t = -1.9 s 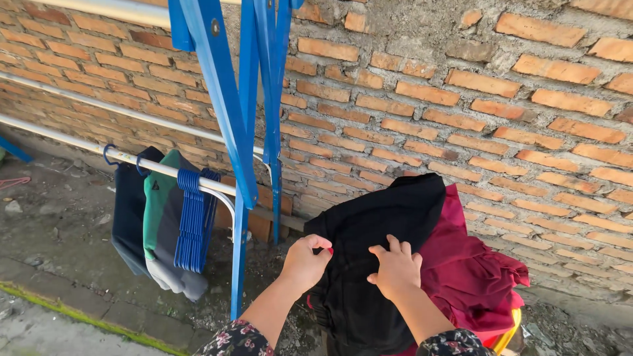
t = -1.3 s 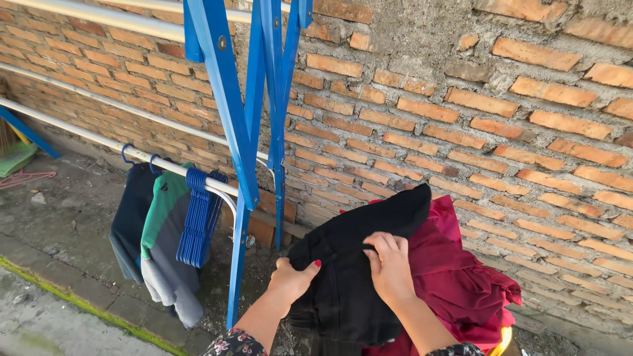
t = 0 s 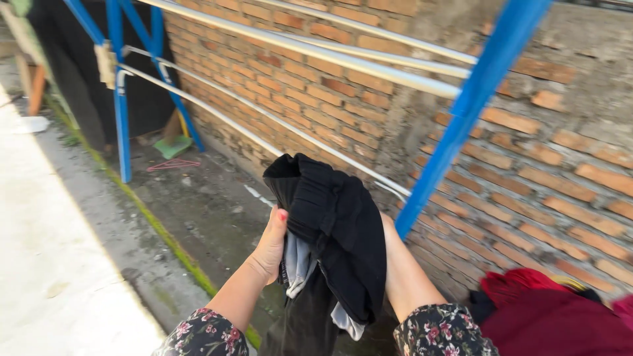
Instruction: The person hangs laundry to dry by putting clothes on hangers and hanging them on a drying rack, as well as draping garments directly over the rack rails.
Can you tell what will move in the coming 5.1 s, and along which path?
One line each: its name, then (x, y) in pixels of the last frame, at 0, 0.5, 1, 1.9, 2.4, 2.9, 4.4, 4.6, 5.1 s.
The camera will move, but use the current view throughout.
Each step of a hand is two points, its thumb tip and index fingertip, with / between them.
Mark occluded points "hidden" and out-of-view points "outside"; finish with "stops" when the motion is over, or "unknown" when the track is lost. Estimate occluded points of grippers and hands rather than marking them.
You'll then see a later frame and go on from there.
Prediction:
black pants with gray pockets: (326, 242) (199, 222) (155, 165) (184, 128) (231, 120) (238, 146) (241, 155) (238, 151) (233, 150)
left hand: (280, 208)/(302, 206) (149, 160)/(146, 162) (127, 118)/(126, 121) (153, 103)/(146, 96) (209, 96)/(200, 90) (235, 125)/(235, 119) (204, 134)/(201, 133) (202, 133)/(200, 133) (194, 117)/(195, 120)
right hand: (359, 191)/(350, 194) (232, 184)/(214, 194) (163, 198)/(187, 159) (221, 98)/(234, 95) (266, 101)/(276, 97) (249, 139)/(257, 146) (289, 152)/(293, 156) (288, 152)/(289, 156) (292, 148)/(296, 154)

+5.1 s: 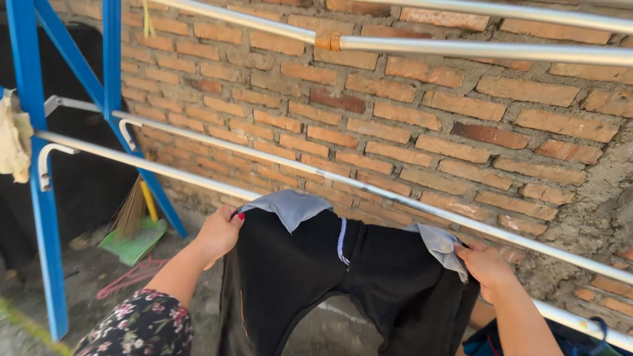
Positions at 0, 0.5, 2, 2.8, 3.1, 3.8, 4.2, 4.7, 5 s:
black pants with gray pockets: (341, 267) (311, 234) (158, 176) (162, 173) (161, 170) (156, 175) (131, 172) stops
left hand: (242, 214)/(240, 216) (224, 171)/(222, 173) (87, 128)/(86, 128) (94, 143)/(94, 143) (97, 127)/(95, 125) (142, 149)/(138, 144) (164, 179)/(160, 173) (167, 227)/(169, 220) (173, 293)/(178, 277)
right hand: (456, 245)/(455, 251) (413, 215)/(418, 221) (231, 154)/(243, 151) (241, 155)/(243, 162) (249, 155)/(253, 161) (198, 153)/(203, 153) (232, 189)/(234, 188) (287, 237)/(288, 236) (351, 274)/(348, 273)

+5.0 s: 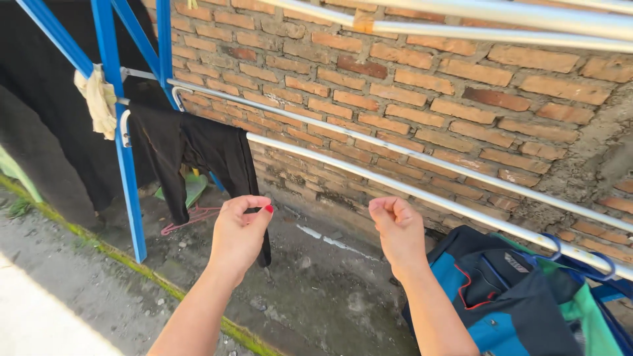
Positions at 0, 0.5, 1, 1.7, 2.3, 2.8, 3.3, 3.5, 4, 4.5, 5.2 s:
left hand: (270, 212)/(269, 205) (406, 340)/(395, 323) outside outside outside outside outside outside outside outside (464, 320)/(475, 326)
right hand: (373, 207)/(371, 208) (529, 307)/(522, 305) outside outside outside outside outside outside outside outside (453, 334)/(447, 337)

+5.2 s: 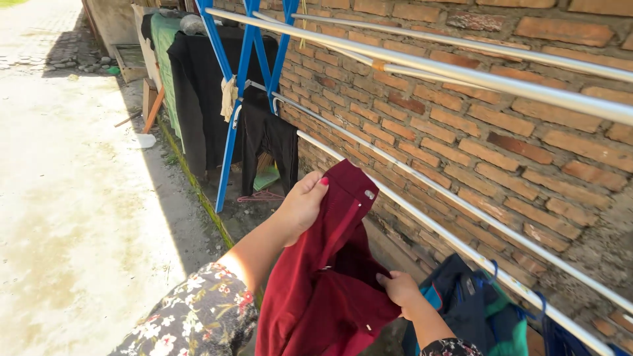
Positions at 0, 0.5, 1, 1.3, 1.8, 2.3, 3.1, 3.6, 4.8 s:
maroon pants: (321, 282) (299, 226) (304, 198) (324, 177) (356, 194) (360, 194) (363, 184) (360, 191) (362, 194)
left hand: (326, 179)/(333, 187) (274, 165)/(291, 162) (278, 165)/(284, 158) (305, 128)/(316, 127) (359, 149)/(357, 148) (321, 136)/(321, 147) (324, 134)/(320, 130) (316, 142)/(318, 145) (335, 139)/(328, 142)
right hand: (376, 272)/(377, 280) (377, 189)/(381, 196) (361, 178)/(372, 177) (393, 160)/(403, 155) (386, 177)/(395, 190) (416, 201)/(428, 214) (444, 190)/(456, 189) (438, 214)/(443, 226) (402, 185)/(409, 200)

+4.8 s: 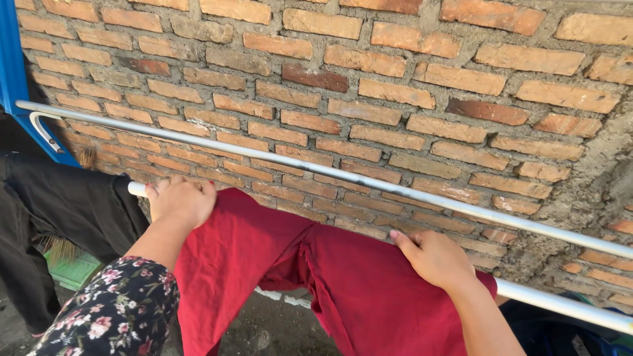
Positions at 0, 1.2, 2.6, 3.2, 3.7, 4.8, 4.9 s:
maroon pants: (312, 267) (300, 261) (298, 281) stops
left hand: (205, 183)/(190, 190) (154, 186)/(159, 192) (228, 308)/(224, 286) outside unknown
right hand: (394, 236)/(406, 251) (395, 235)/(404, 249) outside/(392, 329) outside unknown

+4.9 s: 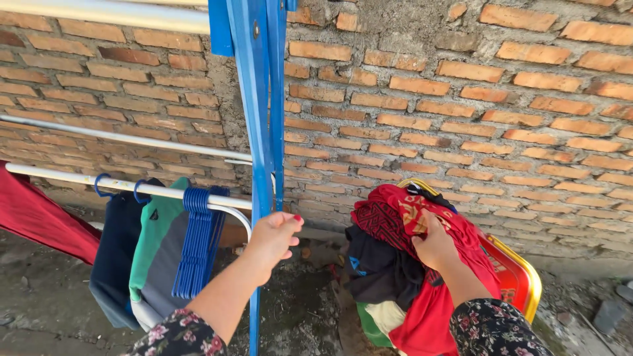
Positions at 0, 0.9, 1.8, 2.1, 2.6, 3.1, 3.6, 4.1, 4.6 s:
red shirt with gold print: (415, 211) (381, 232) (68, 311) (58, 294) (85, 271) (126, 251) (50, 271) outside outside
left hand: (300, 220)/(301, 225) (327, 256)/(312, 233) (158, 245)/(168, 250) (134, 236)/(132, 237) (137, 266)/(135, 265) (145, 216)/(147, 213) (123, 260)/(114, 273) (34, 254)/(50, 239) (59, 321)/(66, 319)
right hand: (413, 236)/(424, 211) (426, 204)/(416, 198) (127, 290)/(145, 262) (144, 253)/(146, 248) (157, 223)/(151, 233) (179, 216)/(188, 227) (127, 220)/(104, 239) (97, 245)/(114, 237) (33, 267)/(32, 268)

